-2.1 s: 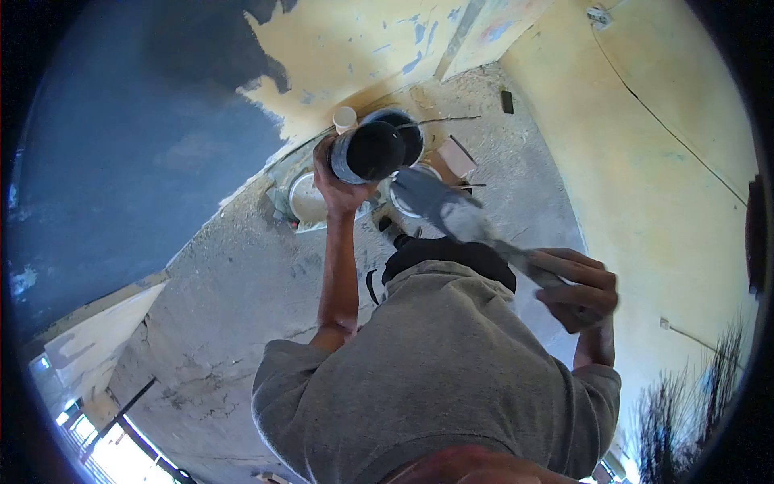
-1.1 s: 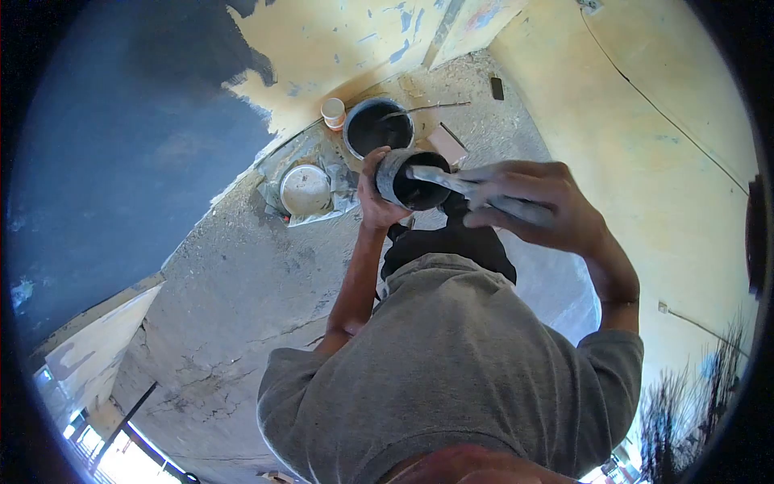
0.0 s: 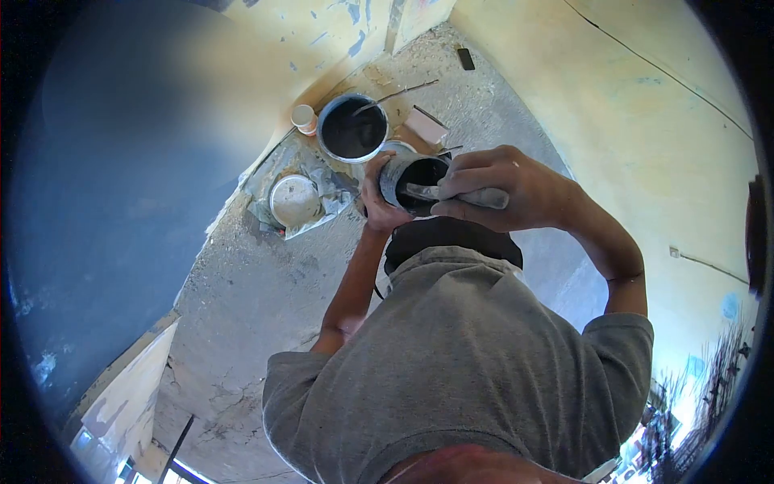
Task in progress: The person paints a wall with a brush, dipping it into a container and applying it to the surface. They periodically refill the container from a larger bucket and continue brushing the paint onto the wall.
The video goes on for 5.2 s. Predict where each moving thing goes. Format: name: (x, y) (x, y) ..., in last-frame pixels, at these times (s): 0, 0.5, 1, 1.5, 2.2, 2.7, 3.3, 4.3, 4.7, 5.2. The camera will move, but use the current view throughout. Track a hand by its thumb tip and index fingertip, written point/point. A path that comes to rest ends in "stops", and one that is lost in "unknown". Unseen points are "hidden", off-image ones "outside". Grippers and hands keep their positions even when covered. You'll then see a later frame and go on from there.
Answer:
small paint-stained gray container: (412, 184) (468, 152) (549, 114) (557, 121) (564, 138) (549, 44) (539, 33) (543, 211) (488, 191) (492, 86)
flat paintbrush: (435, 194) (524, 134) (607, 97) (623, 104) (633, 132) (615, 11) (618, 5) (615, 167) (565, 142) (555, 59)
left hand: (431, 202)/(387, 157) (487, 172)/(451, 127) (563, 130)/(533, 94) (572, 133)/(542, 105) (577, 142)/(552, 127) (562, 50)/(538, 42) (551, 38)/(531, 35) (554, 187)/(537, 239) (506, 172)/(478, 218) (507, 87)/(478, 94)
right hand: (452, 216)/(447, 199) (533, 157)/(530, 144) (615, 108)/(610, 100) (628, 116)/(624, 108) (638, 138)/(632, 130) (617, 0)/(616, 7) outside (626, 108)/(630, 102) (602, 105)/(591, 91) (588, 63)/(576, 53)

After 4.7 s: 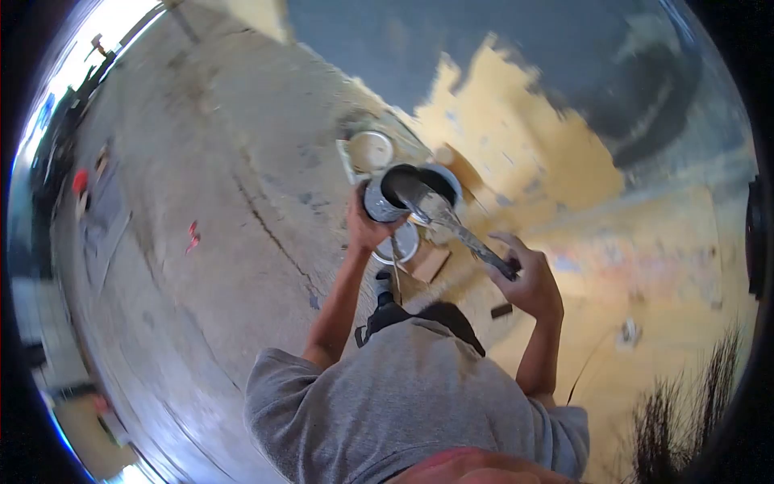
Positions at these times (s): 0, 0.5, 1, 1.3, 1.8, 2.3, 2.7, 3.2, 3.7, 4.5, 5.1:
small paint-stained gray container: (392, 194) (476, 207) (499, 218) (493, 217) (485, 211) (484, 220) (477, 215) (482, 202) (484, 194) (515, 168) (470, 155)
flat paintbrush: (445, 218) (517, 246) (537, 261) (533, 262) (541, 267) (526, 251) (516, 259) (522, 272) (564, 243) (621, 150) (684, 115)
left hand: (408, 215)/(371, 182) (479, 227)/(467, 188) (494, 234)/(490, 196) (488, 234)/(484, 197) (484, 230)/(472, 195) (482, 242)/(469, 207) (478, 236)/(466, 200) (481, 223)/(466, 189) (489, 217)/(474, 182) (525, 192)/(504, 158) (482, 180)/(458, 148)
right hand: (493, 266)/(501, 249) (528, 282)/(533, 277) (547, 294)/(551, 289) (543, 296)/(548, 291) (548, 305)/(551, 304) (533, 290)/(540, 278) (518, 299)/(525, 286) (526, 310)/(533, 299) (555, 275)/(548, 277) (609, 165)/(602, 167) (668, 126)/(659, 131)

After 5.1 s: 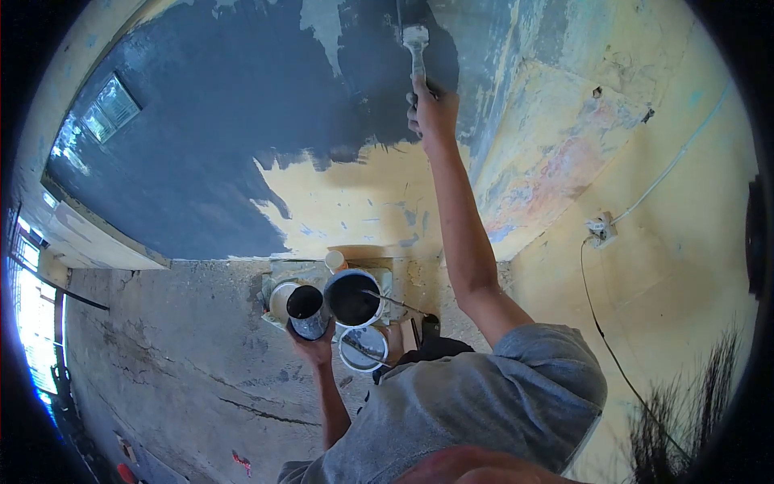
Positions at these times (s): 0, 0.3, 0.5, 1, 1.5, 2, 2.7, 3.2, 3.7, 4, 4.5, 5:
small paint-stained gray container: (307, 311) (316, 306) (315, 306) (332, 301) (330, 297) (341, 296) (342, 294) (344, 290) (347, 288) (342, 292) stops
flat paintbrush: (416, 44) (417, 166) (427, 158) (439, 110) (465, 90) (461, 130) (500, 51) (459, 186) (481, 8) (437, 134) outside (457, 140)
left hand: (332, 319)/(296, 314) (341, 318)/(302, 308) (340, 317)/(303, 306) (355, 314)/(318, 302) (353, 309)/(314, 297) (363, 310)/(327, 297) (365, 308)/(328, 295) (367, 304)/(331, 290) (369, 302)/(331, 288) (364, 306)/(327, 292) stops
right hand: (414, 81)/(413, 98) (414, 181)/(417, 194) (425, 177)/(426, 189) (436, 136)/(435, 149) (464, 113)/(466, 125) (459, 153)/(459, 164) (495, 85)/(492, 99) (460, 195)/(459, 208) (479, 47)/(473, 57) (440, 155)/(439, 166) (486, 25)/(485, 37) (458, 155)/(459, 166)

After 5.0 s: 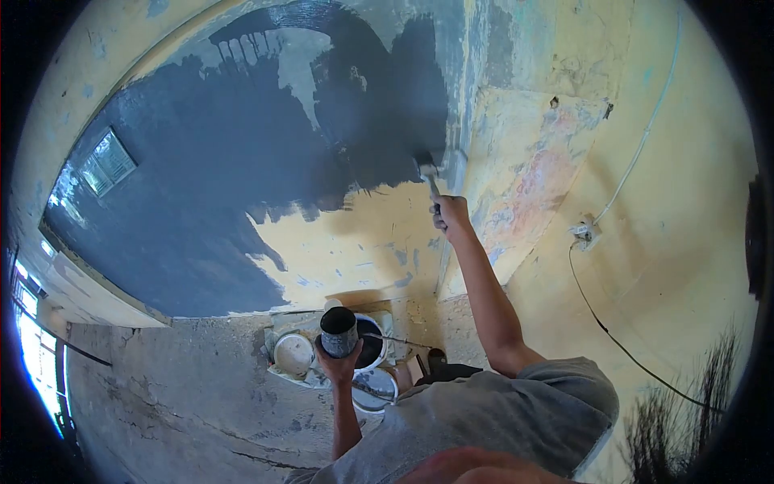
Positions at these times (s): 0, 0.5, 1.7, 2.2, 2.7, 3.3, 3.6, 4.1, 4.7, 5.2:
small paint-stained gray container: (339, 332) (334, 332) (335, 332) (317, 352) (314, 353) (317, 361) (306, 372) (301, 381) (294, 380) (302, 374)
flat paintbrush: (429, 174) (446, 24) (387, 172) (354, 35) (389, 202) (328, 114) (334, 191) (289, 104) (329, 115) (357, 229)
left hand: (360, 342)/(325, 333) (356, 342)/(320, 334) (355, 344)/(321, 335) (340, 361)/(306, 355) (336, 363)/(303, 355) (338, 371)/(303, 364) (327, 380)/(293, 375) (322, 388)/(290, 385) (316, 388)/(283, 385) (323, 382)/(290, 377)
right hand: (432, 188)/(435, 197) (448, 54)/(447, 61) (392, 185)/(393, 191) (358, 66)/(359, 76) (392, 209)/(393, 214) (337, 138)/(340, 146) (340, 195)/(338, 199) (297, 130)/(300, 138) (336, 141)/(341, 151) (359, 231)/(364, 243)

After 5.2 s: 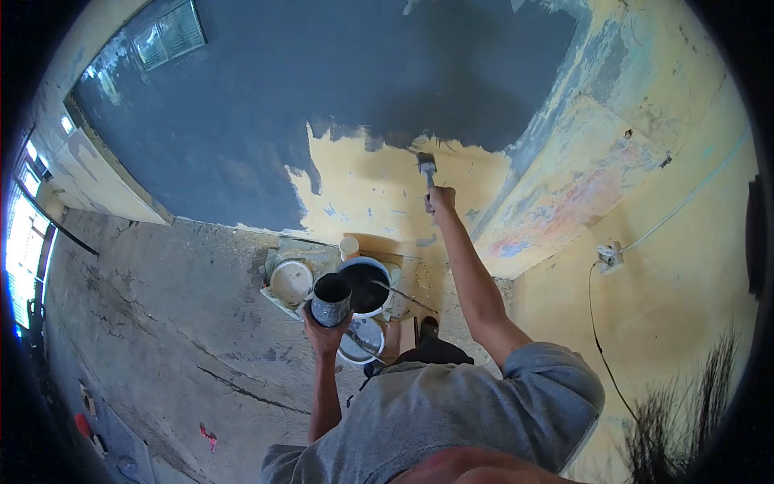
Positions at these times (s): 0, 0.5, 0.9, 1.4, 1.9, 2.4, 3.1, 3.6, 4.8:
small paint-stained gray container: (330, 299) (332, 297) (328, 299) (322, 304) (313, 308) (296, 318) (320, 313) (374, 295) (361, 385)
flat paintbrush: (428, 171) (447, 85) (441, 139) (425, 177) (426, 113) (467, 299) (386, 225) (397, 232) (373, 366)
left hand: (350, 313)/(315, 299) (352, 310)/(317, 297) (350, 313)/(315, 299) (346, 317)/(308, 305) (337, 319)/(300, 309) (320, 326)/(284, 321) (342, 316)/(305, 313) (394, 295)/(358, 303) (371, 362)/(341, 382)
right hand: (430, 174)/(431, 186) (447, 114)/(445, 121) (440, 147)/(442, 157) (426, 185)/(427, 193) (426, 140)/(427, 154) (458, 303)/(464, 307) (418, 249)/(419, 252) (419, 197)/(404, 193) (401, 270)/(408, 270)

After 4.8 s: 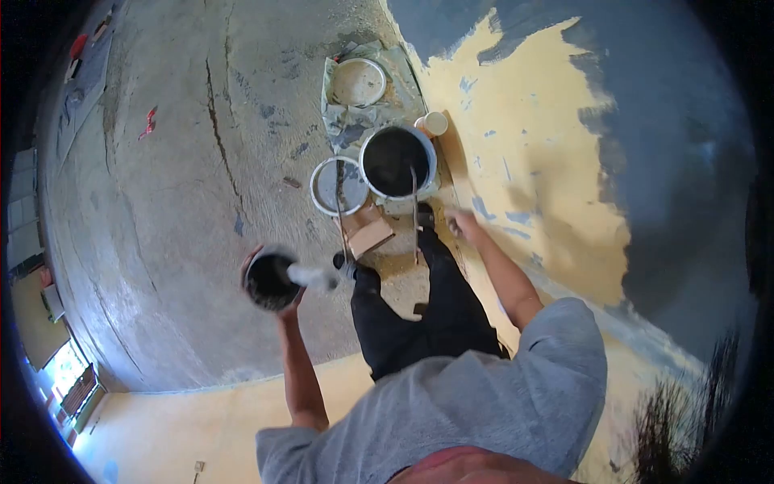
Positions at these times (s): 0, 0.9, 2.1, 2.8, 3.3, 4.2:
small paint-stained gray container: (272, 278) (303, 260) (207, 187) (238, 201) (244, 200) (262, 212)
flat paintbrush: (305, 276) (286, 282) (136, 183) (191, 178) (208, 185) (236, 199)
left hand: (307, 271)/(260, 250) (324, 255)/(299, 252) (244, 200)/(236, 194) (257, 214)/(248, 208) (256, 207)/(249, 201) (265, 225)/(261, 208)
right hand: (445, 213)/(448, 221) (429, 190)/(410, 193) (399, 307)/(402, 313) (380, 188)/(390, 192) (381, 189)/(392, 189) (373, 202)/(379, 200)

